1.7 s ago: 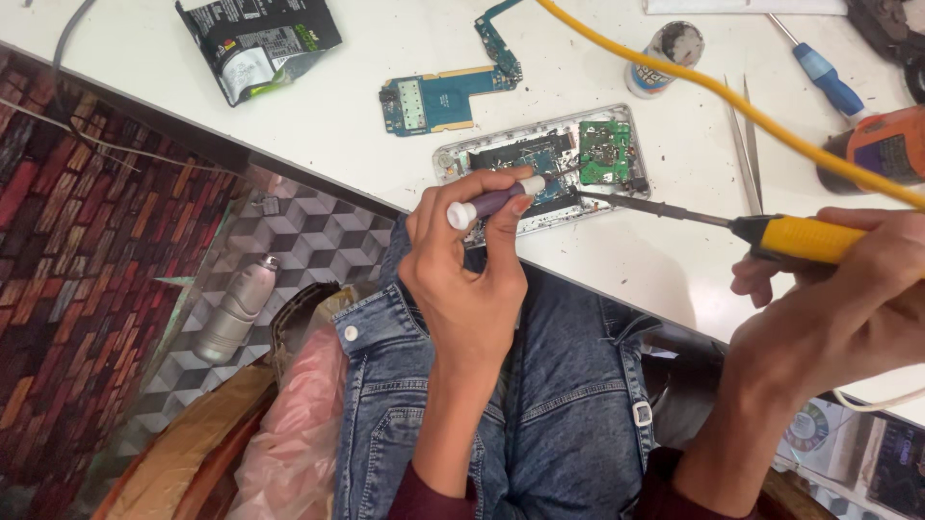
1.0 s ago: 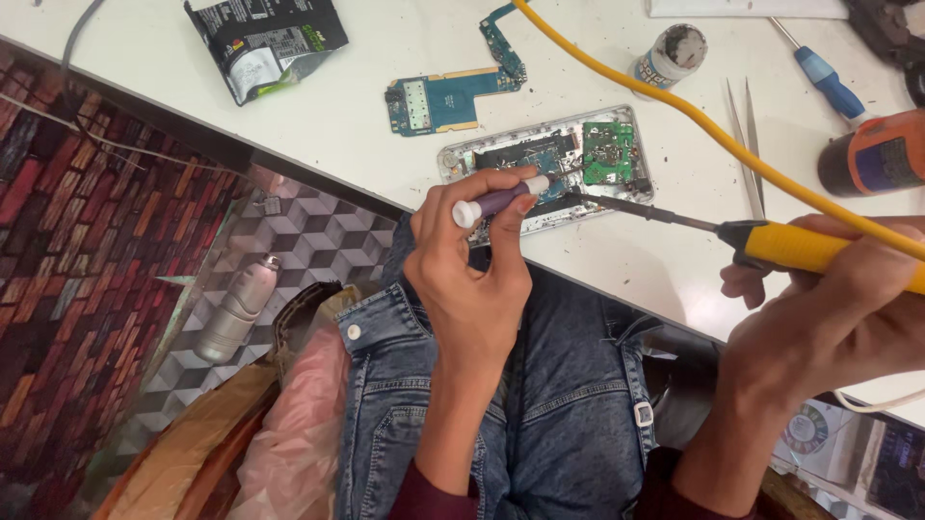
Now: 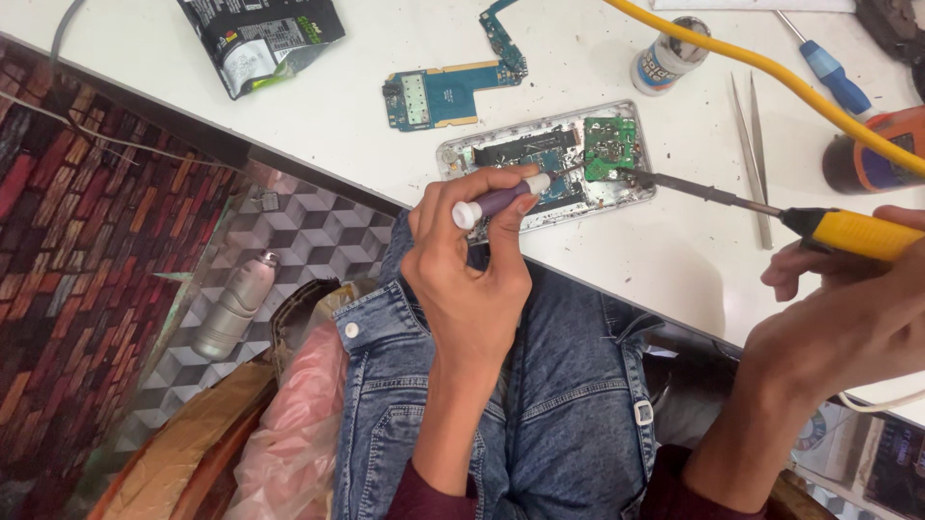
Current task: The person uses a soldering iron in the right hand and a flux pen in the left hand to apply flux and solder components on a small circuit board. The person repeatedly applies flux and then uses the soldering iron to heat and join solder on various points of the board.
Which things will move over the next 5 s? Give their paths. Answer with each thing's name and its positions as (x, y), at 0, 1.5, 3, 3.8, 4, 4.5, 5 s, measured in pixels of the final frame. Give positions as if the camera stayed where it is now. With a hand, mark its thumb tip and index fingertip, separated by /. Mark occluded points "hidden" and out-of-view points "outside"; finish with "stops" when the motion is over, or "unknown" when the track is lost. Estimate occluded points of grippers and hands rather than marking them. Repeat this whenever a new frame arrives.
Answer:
yellow soldering iron: (831, 228) (838, 224) (851, 222) (842, 222) (845, 222) (848, 222) (842, 230)
right hand: (918, 262)/(862, 231) (923, 233)/(872, 222) (919, 258)/(888, 225) (916, 259)/(870, 229) (922, 264)/(872, 230) (911, 276)/(865, 234) (915, 271)/(887, 230)

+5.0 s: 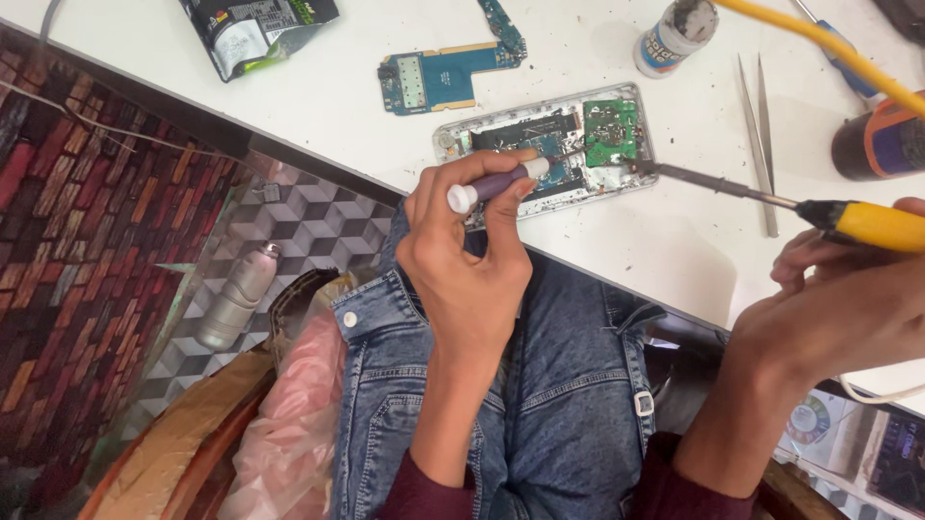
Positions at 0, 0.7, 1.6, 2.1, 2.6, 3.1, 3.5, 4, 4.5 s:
yellow soldering iron: (850, 220) (834, 213) (827, 212) (809, 209) (817, 206) (814, 201) (783, 203) (763, 221) (757, 230)
right hand: (924, 261)/(896, 219) outside/(853, 219) (917, 215)/(832, 248) (901, 201)/(826, 243) (913, 204)/(826, 219) (917, 190)/(834, 208) (905, 208)/(795, 213) (894, 243)/(808, 215) (891, 236)/(817, 220)

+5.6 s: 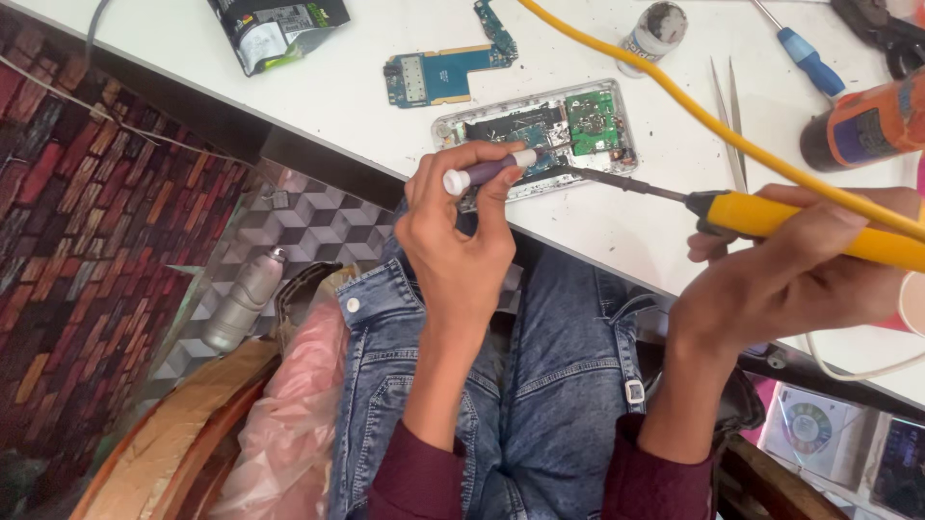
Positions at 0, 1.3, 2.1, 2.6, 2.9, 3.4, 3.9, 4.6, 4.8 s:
yellow soldering iron: (734, 211) (793, 193) (768, 189) (810, 196) (798, 196) (800, 179) (779, 179) (771, 178) (771, 178)
left hand: (504, 173)/(500, 158) (505, 167)/(497, 154) (496, 170)/(488, 156) (508, 171)/(497, 157) (513, 167)/(501, 157) (517, 171)/(505, 161) stops
right hand: (845, 226)/(783, 203) (903, 206)/(780, 235) (853, 177)/(780, 207) (887, 186)/(828, 192) (870, 186)/(821, 177) (908, 197)/(818, 200) (885, 206)/(812, 173) (866, 211)/(795, 172) (862, 209)/(782, 177)

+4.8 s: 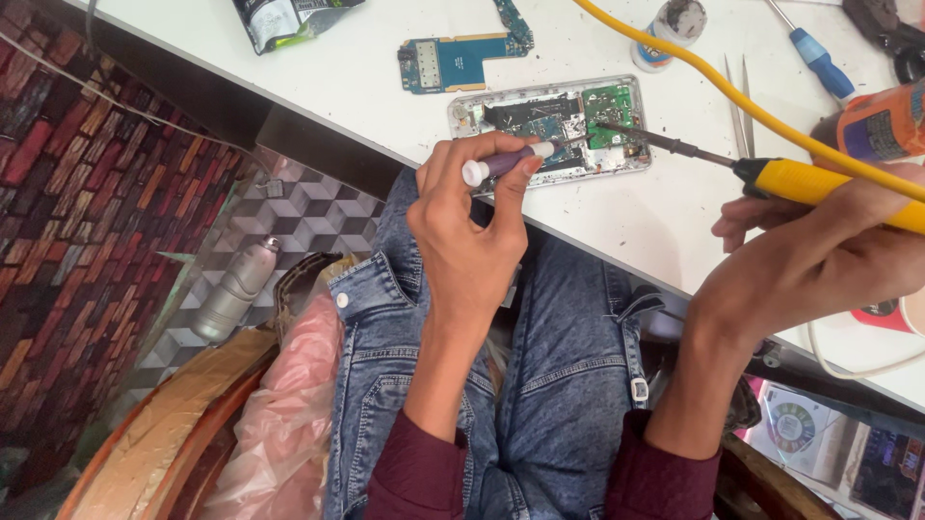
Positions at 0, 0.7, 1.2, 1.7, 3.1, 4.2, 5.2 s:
yellow soldering iron: (781, 178) (775, 179) (792, 185) (804, 187) (811, 191) (783, 191) (784, 174)
right hand: (873, 209)/(790, 178) (865, 221)/(801, 188) (894, 222)/(817, 183) (909, 210)/(820, 185) (913, 205)/(820, 201) (868, 189)/(788, 197) (877, 199)/(799, 177)

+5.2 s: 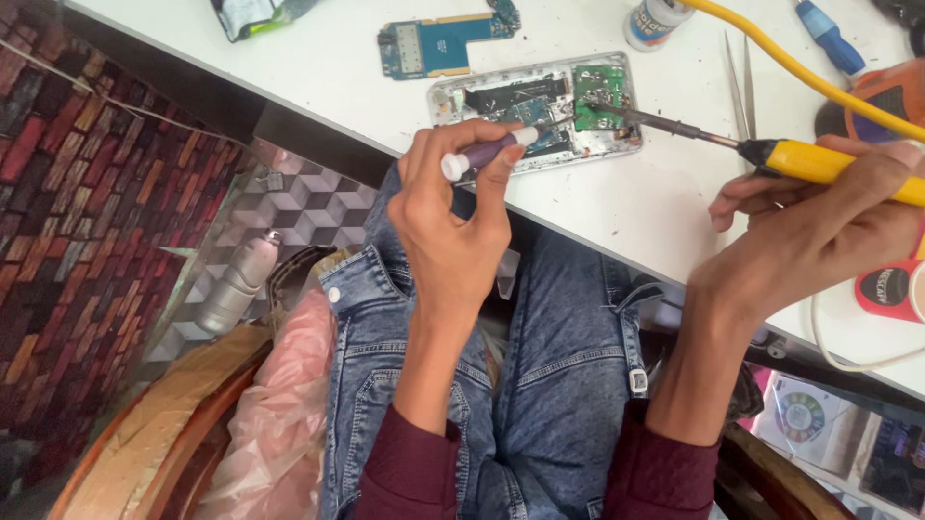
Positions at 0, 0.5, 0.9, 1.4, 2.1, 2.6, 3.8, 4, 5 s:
yellow soldering iron: (788, 157) (784, 158) (781, 158) (777, 159) (786, 166) (785, 163) (810, 175) (800, 173) (801, 169)
right hand: (887, 183)/(805, 161) (895, 196)/(816, 158) (877, 200)/(803, 153) (875, 192)/(810, 160) (890, 205)/(811, 165) (899, 202)/(780, 187) (909, 218)/(829, 180) (898, 206)/(817, 170) (902, 201)/(822, 172)

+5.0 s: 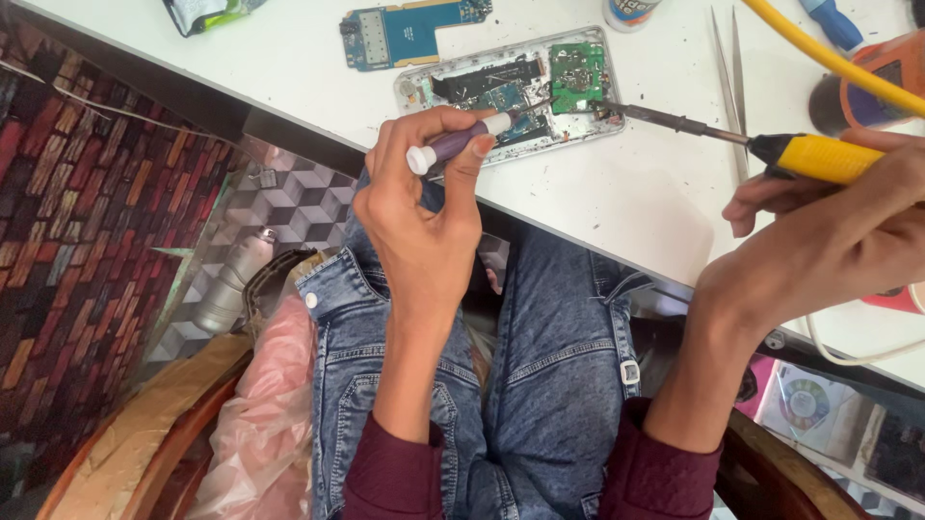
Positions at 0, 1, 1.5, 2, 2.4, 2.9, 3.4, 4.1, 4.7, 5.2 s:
yellow soldering iron: (796, 153) (790, 156) (773, 158) (782, 152) (771, 160) (776, 153) (781, 156) (788, 159) (783, 158) (768, 145)
right hand: (904, 184)/(819, 156) (885, 164)/(773, 197) (891, 155)/(784, 202) (882, 168)/(786, 188) (890, 154)/(791, 199) (892, 156)/(793, 187) (892, 176)/(775, 194) (907, 168)/(796, 196) (902, 164)/(802, 187) (877, 174)/(779, 166)

